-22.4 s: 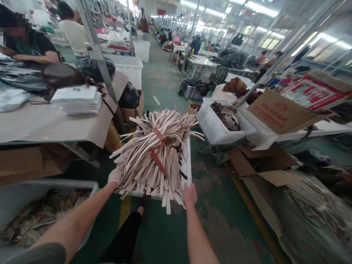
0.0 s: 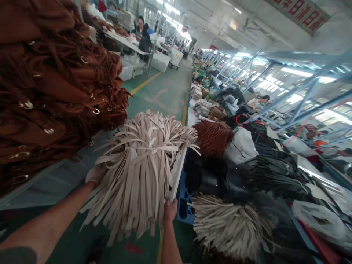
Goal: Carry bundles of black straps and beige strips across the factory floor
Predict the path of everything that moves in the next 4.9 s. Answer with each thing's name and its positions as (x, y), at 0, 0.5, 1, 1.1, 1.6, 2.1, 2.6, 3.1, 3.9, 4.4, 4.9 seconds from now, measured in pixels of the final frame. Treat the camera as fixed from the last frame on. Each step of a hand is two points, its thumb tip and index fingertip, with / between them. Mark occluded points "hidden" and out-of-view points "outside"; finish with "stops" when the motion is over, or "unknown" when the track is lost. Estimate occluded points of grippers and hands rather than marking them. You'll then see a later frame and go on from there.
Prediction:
white bin of beige strips: (144, 167) (162, 136) (170, 113) (172, 110) (176, 103) (181, 97) (181, 91) (181, 85) (183, 81) (185, 76) (187, 75)
left hand: (110, 163)/(104, 165) (141, 131)/(137, 133) (157, 109)/(153, 111) (159, 107)/(155, 109) (166, 99)/(163, 102) (172, 95)/(170, 98) (174, 89)/(172, 92) (175, 80)/(173, 83) unknown
right hand: (170, 200)/(172, 199) (184, 154)/(184, 154) (187, 130)/(188, 131) (188, 126)/(188, 127) (191, 114)/(192, 115) (195, 104)/(195, 106) (193, 98)/(194, 101) (191, 92)/(191, 94) (193, 85)/(193, 86) (192, 83)/(192, 84) (193, 80)/(193, 81)

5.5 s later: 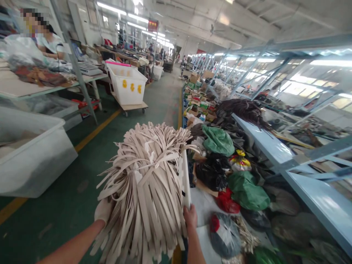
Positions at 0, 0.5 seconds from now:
white bin of beige strips: (146, 185) (153, 145)
left hand: (112, 195)/(109, 196) (132, 148)/(131, 149)
right hand: (185, 208)/(186, 208) (181, 162)/(182, 162)

